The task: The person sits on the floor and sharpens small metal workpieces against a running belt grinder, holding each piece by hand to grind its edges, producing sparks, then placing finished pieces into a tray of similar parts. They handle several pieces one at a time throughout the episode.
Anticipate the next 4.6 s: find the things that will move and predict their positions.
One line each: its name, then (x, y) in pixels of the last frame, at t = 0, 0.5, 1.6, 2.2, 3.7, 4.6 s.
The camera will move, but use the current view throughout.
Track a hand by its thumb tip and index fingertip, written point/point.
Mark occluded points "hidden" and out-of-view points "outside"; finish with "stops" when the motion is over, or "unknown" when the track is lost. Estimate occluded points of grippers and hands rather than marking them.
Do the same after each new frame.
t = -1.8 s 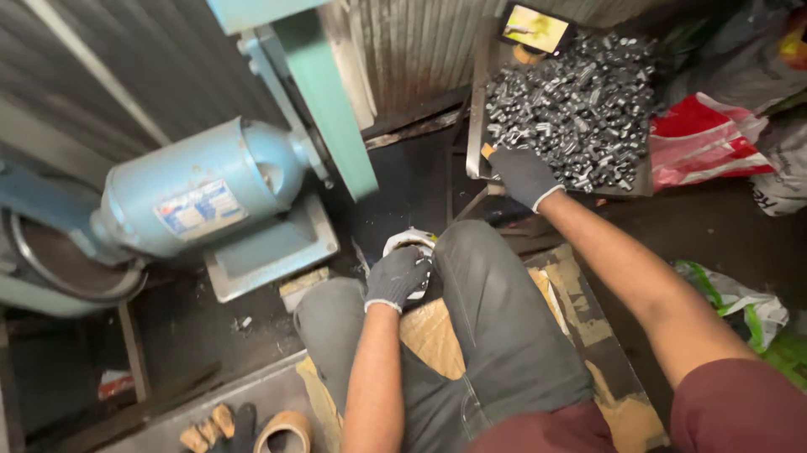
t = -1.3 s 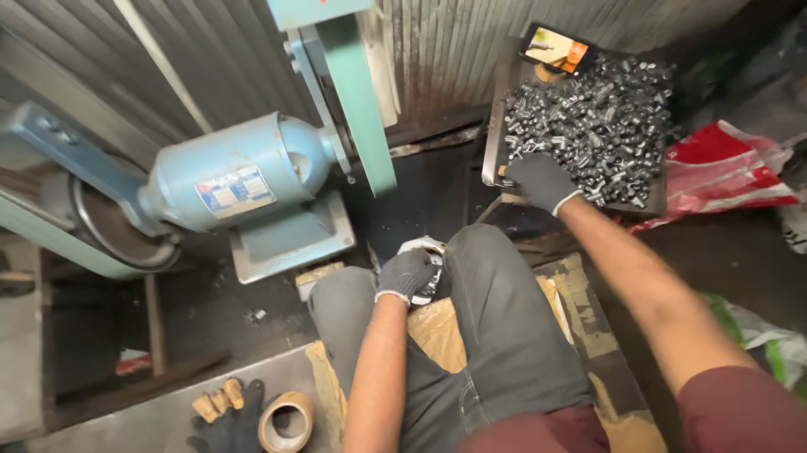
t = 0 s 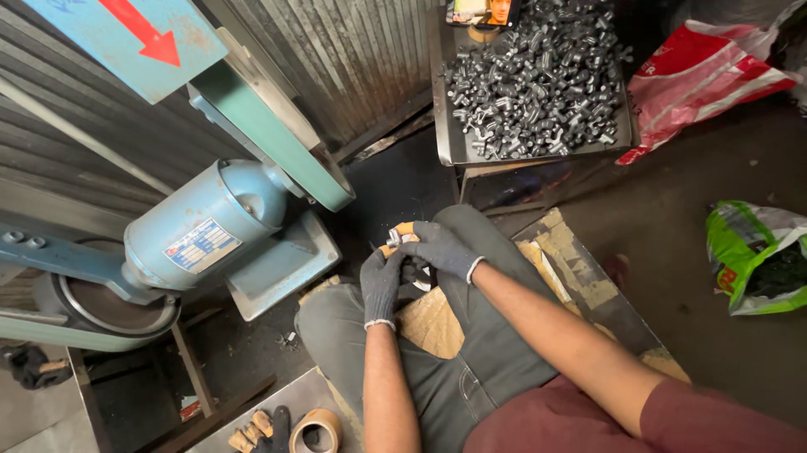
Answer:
small shiny metal workpiece: (395, 238) (372, 229) (368, 220) (367, 208) (370, 227) (371, 217)
left hand: (400, 249)/(406, 249) (371, 234)/(370, 236) (370, 233)/(372, 237) (367, 214)/(373, 226) (364, 231)/(358, 218) (369, 224)/(370, 226)
right hand: (400, 247)/(394, 234) (371, 235)/(368, 229) (371, 225)/(369, 219) (377, 213)/(375, 214) (383, 236)/(374, 229) (383, 218)/(378, 219)

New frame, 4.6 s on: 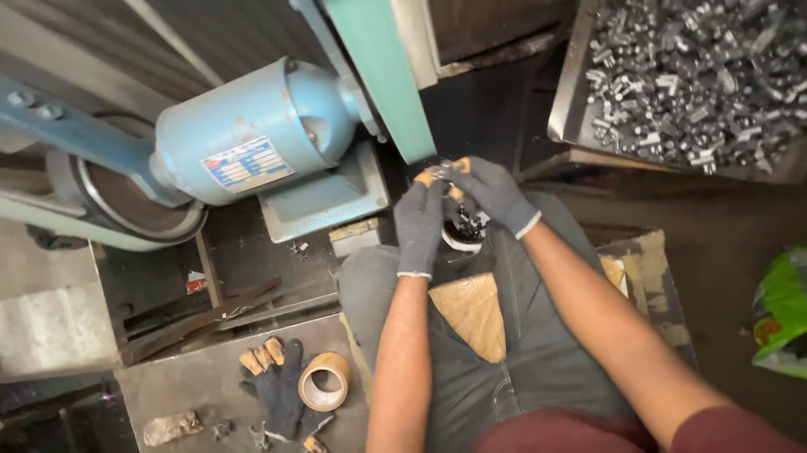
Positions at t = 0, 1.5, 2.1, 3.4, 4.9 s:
small shiny metal workpiece: hidden hidden hidden (429, 172) (439, 157)
left hand: (438, 180)/(436, 180) (474, 224)/(471, 222) (502, 212)/(493, 205) (428, 181)/(422, 191) (439, 162)/(430, 178)
right hand: (455, 177)/(447, 174) (583, 111)/(589, 101) (555, 122)/(581, 106) (435, 173)/(432, 177) (449, 167)/(446, 160)

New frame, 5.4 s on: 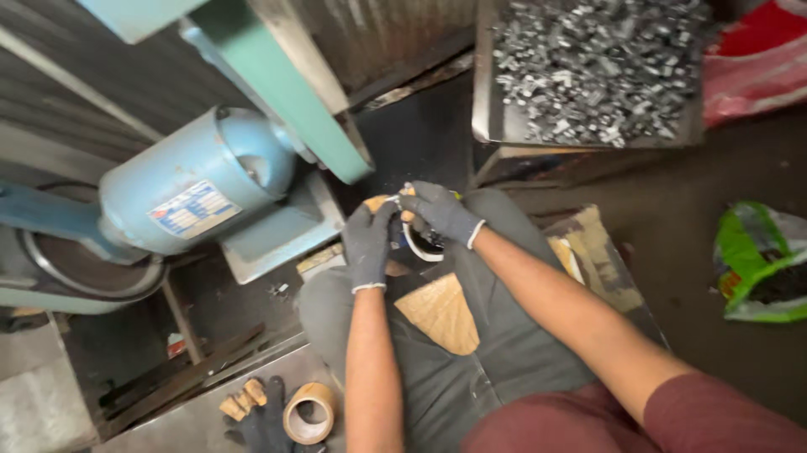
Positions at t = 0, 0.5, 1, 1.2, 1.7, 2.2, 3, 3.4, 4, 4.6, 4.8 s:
small shiny metal workpiece: (393, 200) (387, 180) (380, 188) (390, 180) (384, 185) (386, 194) (378, 186) (387, 175) hidden hidden hidden
left hand: (390, 203)/(390, 208) (380, 182)/(383, 188) (378, 187)/(380, 197) (389, 184)/(392, 189) (384, 189)/(383, 199) (373, 203)/(372, 193) (374, 193)/(376, 197) (385, 188)/(383, 203) (404, 211)/(397, 207) (431, 227)/(424, 224) (434, 235)/(429, 231)
right hand: (403, 199)/(401, 202) (395, 176)/(393, 169) (389, 182)/(392, 180) (403, 177)/(402, 175) (393, 178)/(393, 177) (390, 209)/(383, 195) (383, 185)/(381, 182) (399, 178)/(394, 181) (523, 147)/(530, 135) (508, 137)/(520, 127) (503, 136)/(521, 135)

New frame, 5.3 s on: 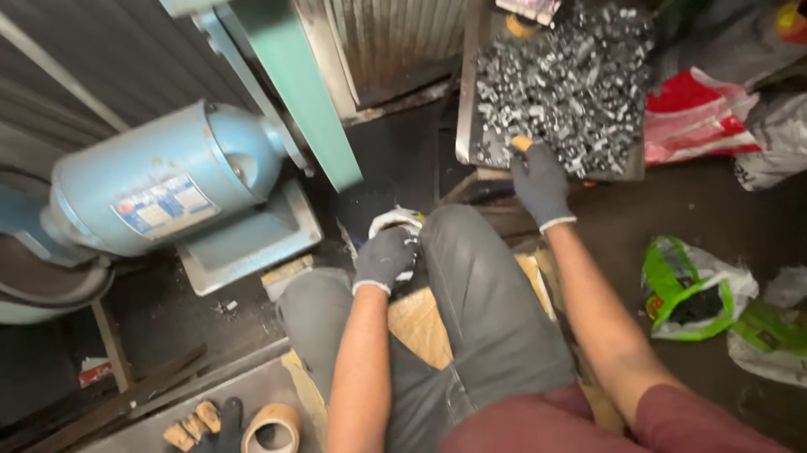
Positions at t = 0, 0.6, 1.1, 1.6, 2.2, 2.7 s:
small shiny metal workpiece: hidden hidden (409, 239) (406, 236) (357, 204) (358, 203)
left hand: (413, 244)/(407, 242) (414, 243)/(412, 231) (407, 253)/(396, 251) (408, 249)/(410, 243) (358, 216)/(353, 226) (359, 211)/(356, 224)
right hand: (505, 157)/(512, 144) (511, 151)/(514, 141) (416, 230)/(409, 212) (410, 246)/(400, 234) (361, 213)/(358, 208) (369, 202)/(360, 199)

